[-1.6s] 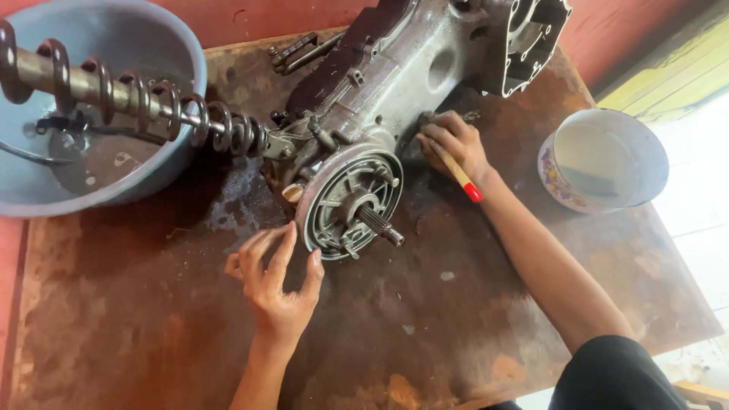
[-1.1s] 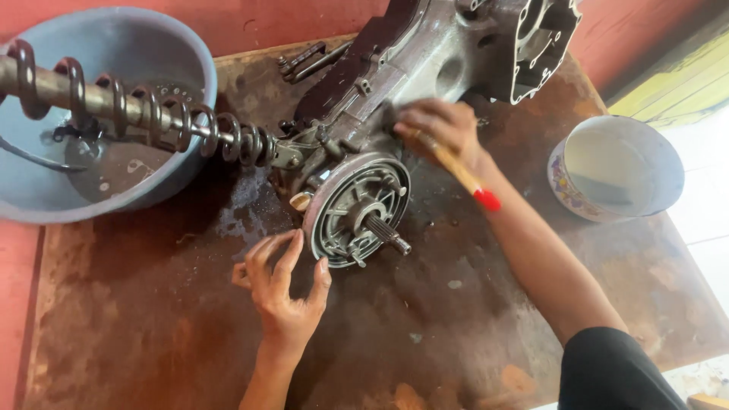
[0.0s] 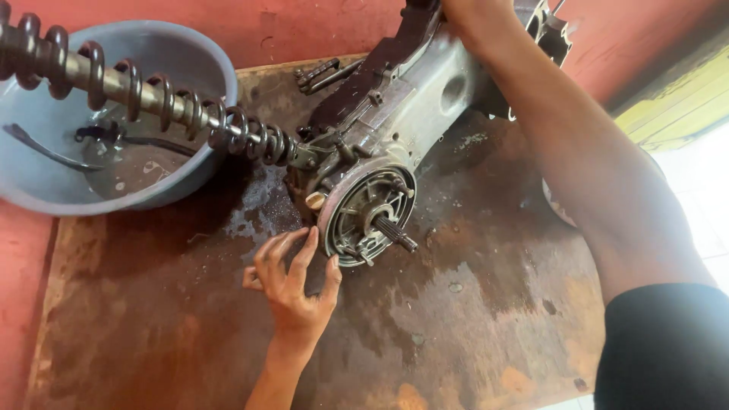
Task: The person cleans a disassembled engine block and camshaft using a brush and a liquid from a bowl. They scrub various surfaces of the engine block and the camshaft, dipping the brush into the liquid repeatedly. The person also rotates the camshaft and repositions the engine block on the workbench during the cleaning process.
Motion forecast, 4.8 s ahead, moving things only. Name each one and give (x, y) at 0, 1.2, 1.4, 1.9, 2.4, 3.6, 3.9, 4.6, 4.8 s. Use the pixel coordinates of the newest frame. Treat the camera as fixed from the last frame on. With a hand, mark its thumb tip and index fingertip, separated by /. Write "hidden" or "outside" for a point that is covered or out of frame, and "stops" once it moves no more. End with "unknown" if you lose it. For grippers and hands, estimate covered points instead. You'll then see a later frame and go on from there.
wooden paintbrush with red tip: hidden hidden (464, 90) (513, 98) (617, 143) (635, 153) (652, 152) (656, 140) (648, 135)
left hand: (336, 259)/(318, 233) (330, 257)/(310, 231) (330, 259)/(309, 231) (334, 258)/(317, 235) (328, 253)/(308, 235) (322, 253)/(304, 234) (322, 258)/(300, 239) stops

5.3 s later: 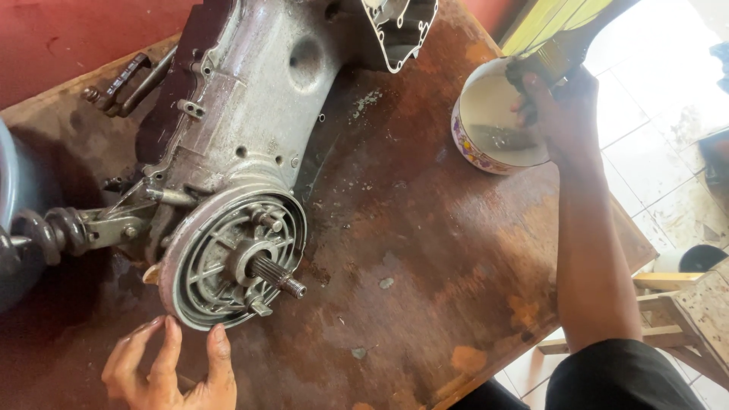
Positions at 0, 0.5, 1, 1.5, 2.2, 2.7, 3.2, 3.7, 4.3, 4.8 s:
wooden paintbrush with red tip: (569, 48) (567, 55) (578, 47) (572, 48) (537, 70) (555, 74) (587, 44) outside outside outside
left hand: (219, 326)/(177, 322) (217, 328)/(172, 322) (215, 326)/(172, 320) (214, 326)/(168, 321) (215, 328)/(168, 326) (213, 338)/(161, 334) (215, 339)/(160, 335) (215, 342)/(156, 338) (218, 339)/(162, 335) (217, 340)/(160, 333)
right hand: (528, 76)/(528, 69) (516, 86)/(512, 76) (531, 82)/(531, 55) (532, 72)/(520, 71) (508, 90)/(524, 72) (516, 85)/(527, 68) (556, 54)/(557, 43) outside outside outside

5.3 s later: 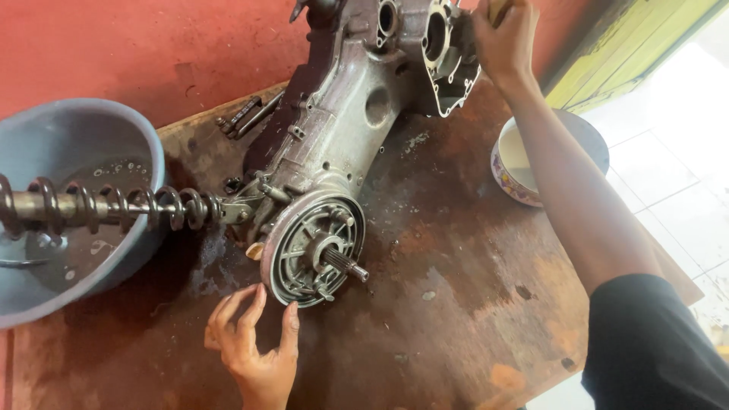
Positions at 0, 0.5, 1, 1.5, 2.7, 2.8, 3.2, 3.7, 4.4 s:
wooden paintbrush with red tip: (493, 14) (479, 18) (519, 6) outside outside outside outside outside outside
right hand: (476, 8)/(488, 29) (457, 18)/(465, 25) outside outside unknown

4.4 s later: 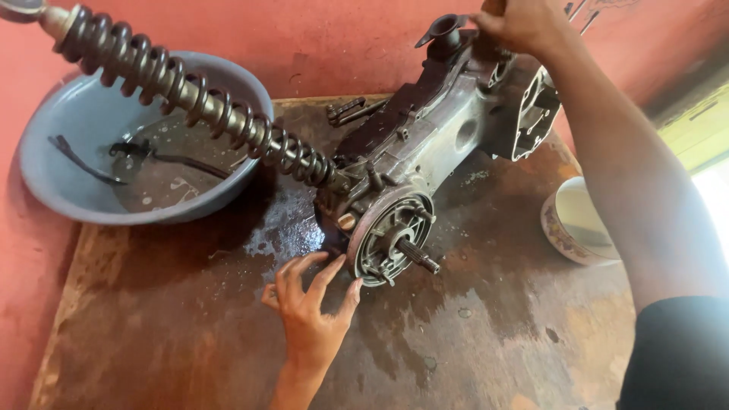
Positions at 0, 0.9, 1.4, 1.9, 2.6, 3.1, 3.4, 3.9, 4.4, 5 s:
wooden paintbrush with red tip: (492, 14) (536, 21) (561, 31) (548, 27) (519, 106) (522, 103) (515, 74) (515, 94) (519, 67) (573, 100)
left hand: (361, 286)/(343, 260) (362, 288)/(339, 276) (363, 291)/(338, 277) (360, 288)/(337, 276) (360, 285)/(339, 274) (361, 289)/(340, 279) (361, 286)/(337, 269) (363, 287)/(335, 254) (361, 287)/(337, 253) (336, 286)/(351, 301)
right hand: (476, 14)/(491, 14) (527, 16)/(540, 21) (531, 41)/(538, 46) (530, 23)/(538, 41) (499, 108)/(510, 107) (508, 95)/(519, 92) (512, 63)/(521, 63) (504, 85)/(514, 82) (513, 62)/(533, 66) (554, 95)/(554, 98)

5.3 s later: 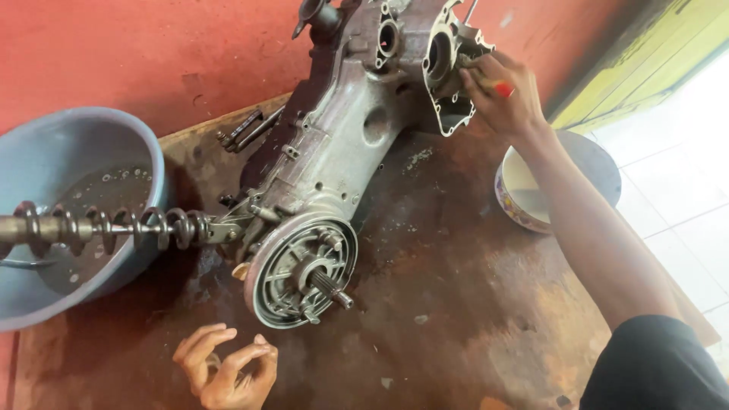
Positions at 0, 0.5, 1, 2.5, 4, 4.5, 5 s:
wooden paintbrush with red tip: (484, 80) (476, 72) (497, 44) outside (358, 105) (310, 56) (360, 92)
metal engine block with attached shock absorber: (326, 156) (326, 156) (331, 142) (334, 149) (333, 148) (332, 143) (331, 142)
left hand: (259, 335)/(261, 346) (269, 259)/(247, 277) (309, 225)/(297, 216) (298, 224)/(298, 214) (292, 225)/(260, 198) (287, 224)/(256, 202) (290, 224)/(257, 203)
right hand: (463, 72)/(472, 71) (453, 86)/(477, 94) (457, 65)/(468, 78) outside (322, 121)/(328, 118) (296, 82)/(321, 77) (322, 102)/(341, 101)

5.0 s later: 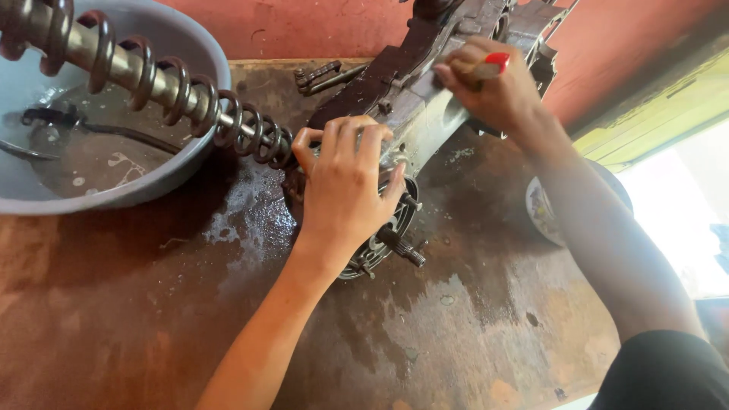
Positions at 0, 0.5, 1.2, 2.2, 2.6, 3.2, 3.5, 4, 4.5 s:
wooden paintbrush with red tip: (476, 71) (507, 76) hidden (506, 267) (493, 307) (580, 310) (522, 341) (514, 360) (661, 373)
metal engine block with attached shock absorber: (404, 116) (416, 117) (441, 117) (440, 136) (444, 131) (413, 138) (438, 126) (481, 164) (505, 194)
left hand: (401, 169)/(385, 137) (402, 167)/(389, 140) (417, 168)/(403, 158) (296, 126)/(307, 133) (306, 124)/(314, 147) (365, 148)/(358, 158) (380, 154)/(375, 164) (441, 195)/(402, 192) (601, 291)/(575, 259)
right hand: (437, 70)/(451, 75) (500, 63)/(507, 70) unknown

